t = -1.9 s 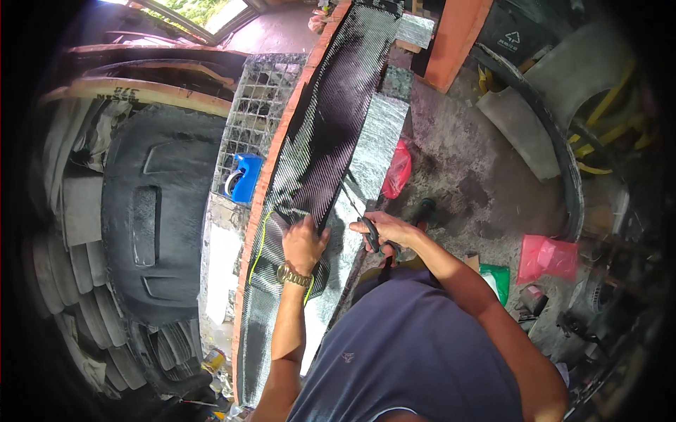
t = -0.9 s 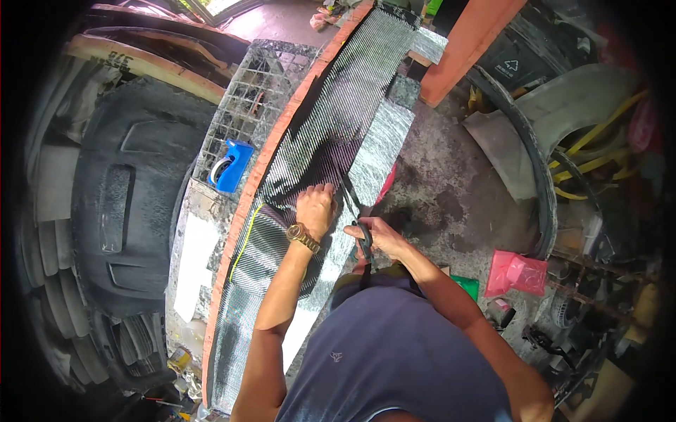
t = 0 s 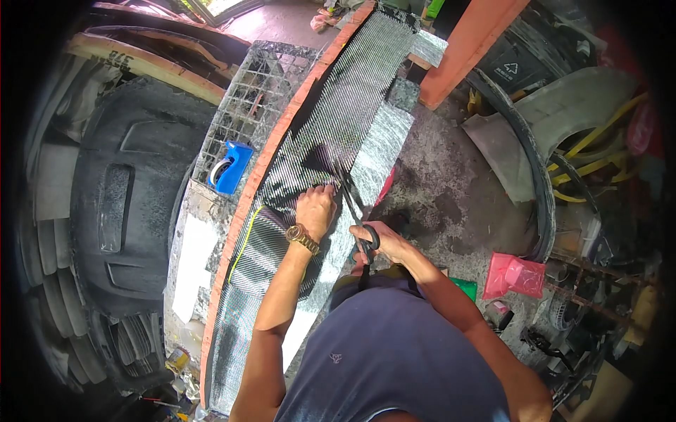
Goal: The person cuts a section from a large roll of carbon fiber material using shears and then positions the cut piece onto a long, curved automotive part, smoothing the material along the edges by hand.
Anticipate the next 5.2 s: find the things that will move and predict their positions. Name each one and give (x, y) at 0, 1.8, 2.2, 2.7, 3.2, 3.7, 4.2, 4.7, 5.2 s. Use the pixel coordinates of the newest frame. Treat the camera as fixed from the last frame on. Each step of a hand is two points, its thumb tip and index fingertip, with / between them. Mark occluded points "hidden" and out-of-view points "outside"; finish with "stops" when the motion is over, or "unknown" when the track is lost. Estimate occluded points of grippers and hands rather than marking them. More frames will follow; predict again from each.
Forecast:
large black-handled shears: (355, 213) (345, 201) (346, 200) (347, 201) (339, 186) (340, 185) (340, 180) (334, 169) (335, 168)
left hand: (331, 204)/(327, 195) (326, 208)/(319, 201) (326, 207)/(320, 200) (325, 208)/(319, 201) (320, 208)/(313, 204) (321, 209)/(315, 204) (314, 209)/(308, 208) stops
right hand: (353, 228)/(362, 242) (340, 210)/(347, 228) (339, 213)/(348, 227) (346, 216)/(354, 235) (333, 198)/(344, 215) (333, 202)/(345, 213) (338, 190)/(348, 210) (325, 177)/(338, 193) (327, 181)/(340, 194)

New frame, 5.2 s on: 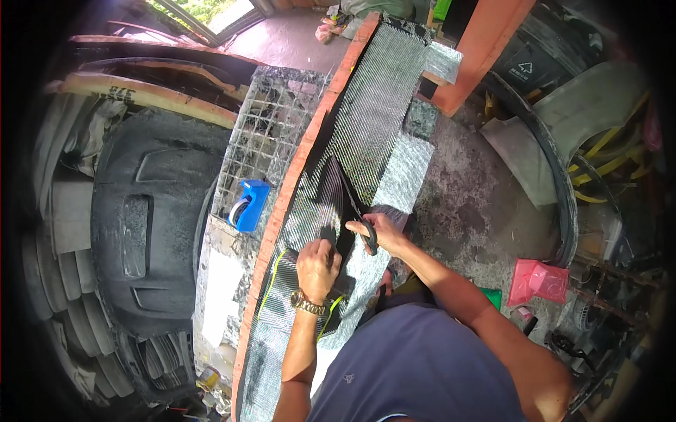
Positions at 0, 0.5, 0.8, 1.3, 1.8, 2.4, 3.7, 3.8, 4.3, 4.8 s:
large black-handled shears: (355, 208) (354, 202) (351, 194) (350, 193) (352, 191) (347, 180) (345, 170) (344, 170) (342, 175) (359, 168)
yellow-edged carbon fiber sheet: (303, 272) (303, 272) (304, 271) (303, 272) (303, 272) (304, 271) (303, 271) (303, 271) (305, 274) (296, 298)
left hand: (334, 254)/(328, 254) (330, 255)/(324, 257) (331, 257)/(323, 259) (331, 256)/(324, 258) (328, 257)/(320, 261) (325, 259)/(318, 264) (322, 259)/(315, 269) (321, 260)/(315, 268) (321, 264)/(315, 267) (307, 308)/(291, 306)
right hand: (348, 223)/(361, 233) (350, 214)/(362, 229) (342, 204)/(356, 216) (342, 204)/(358, 216) (349, 200)/(360, 218) (342, 191)/(356, 205) (341, 181)/(353, 194) (341, 182)/(354, 195) (337, 184)/(349, 199) (349, 198)/(356, 191)

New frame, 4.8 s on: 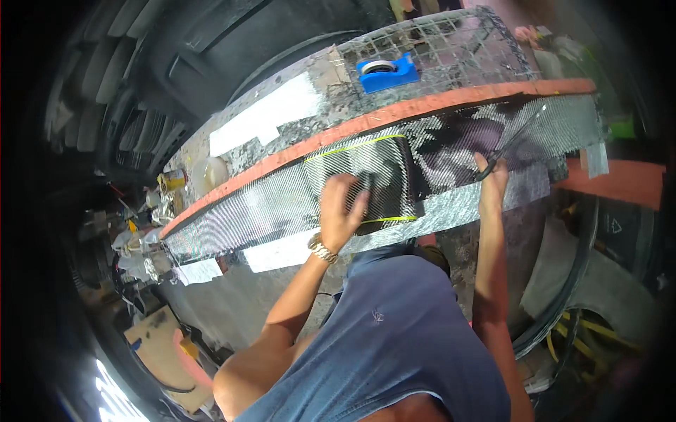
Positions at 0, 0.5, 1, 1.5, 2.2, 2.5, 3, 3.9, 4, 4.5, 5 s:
large black-handled shears: (505, 148) (500, 152) (538, 232) (492, 371) (454, 385) outside outside outside outside outside outside
yellow-edged carbon fiber sheet: (368, 179) (382, 179) (400, 188) (523, 362) (492, 361) (453, 387) (409, 420) (350, 391) (352, 389) (370, 419) outside
left hand: (367, 196)/(355, 181) (338, 196)/(308, 182) (334, 189)/(325, 191) (553, 374)/(558, 361) (511, 401)/(514, 394) (477, 373)/(476, 361) (395, 399)/(412, 417) (359, 406)/(359, 402) (359, 406)/(365, 400) outside outside/(382, 416)
right hand: (477, 155)/(484, 157) (466, 163)/(479, 163) (492, 223)/(509, 219) (486, 354)/(490, 353) (455, 368)/(456, 372) outside outside outside (341, 421)/outside outside outside

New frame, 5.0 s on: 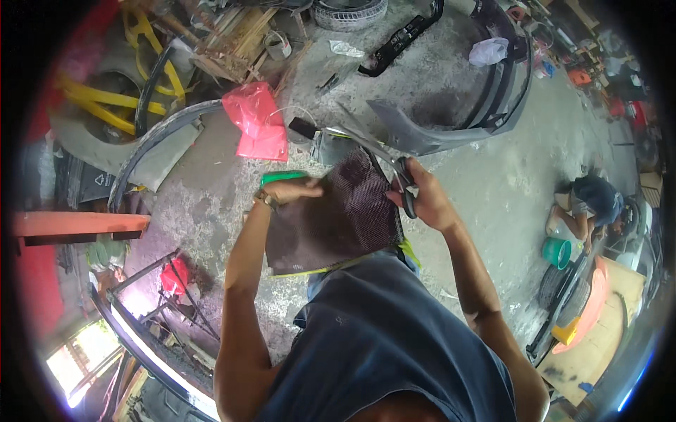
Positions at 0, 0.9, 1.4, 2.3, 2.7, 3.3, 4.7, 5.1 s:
large black-handled shears: (384, 158) (398, 192) (411, 206) (416, 199) (387, 187) (192, 302) (166, 357) (153, 360)
yellow-edged carbon fiber sheet: (338, 216) (328, 139) (346, 153) (345, 146) (345, 146) (345, 146) hidden hidden
left hand: (319, 191)/(319, 182) (323, 146)/(320, 148) (339, 163)/(338, 166) (325, 268)/(328, 277) (323, 300)/(326, 298) (206, 315)/(210, 307) (170, 354)/(172, 368) (121, 317)/(121, 320)
right hand: (388, 192)/(398, 177) (391, 207)/(398, 205) (405, 221)/(414, 218) (428, 211)/(428, 215) (394, 187)/(400, 190) (203, 304)/(201, 291) (113, 288)/(116, 286) (103, 315)/(104, 316)

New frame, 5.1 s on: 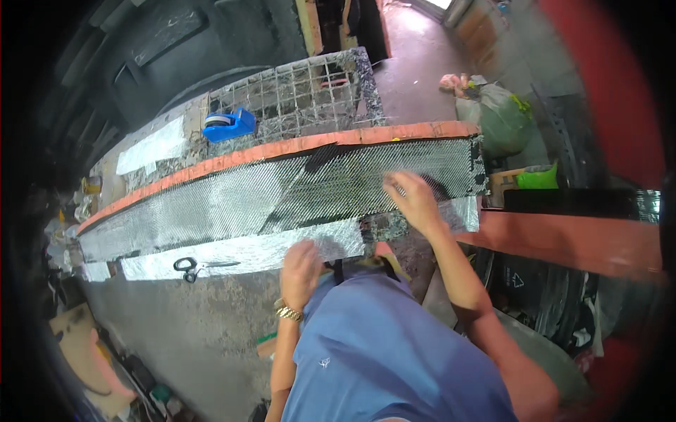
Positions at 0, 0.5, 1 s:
left hand: (318, 262)/(316, 249) (311, 178)/(301, 168) (328, 190)/(328, 174)
right hand: (387, 189)/(387, 177) (360, 163)/(358, 149) (345, 160)/(344, 149)

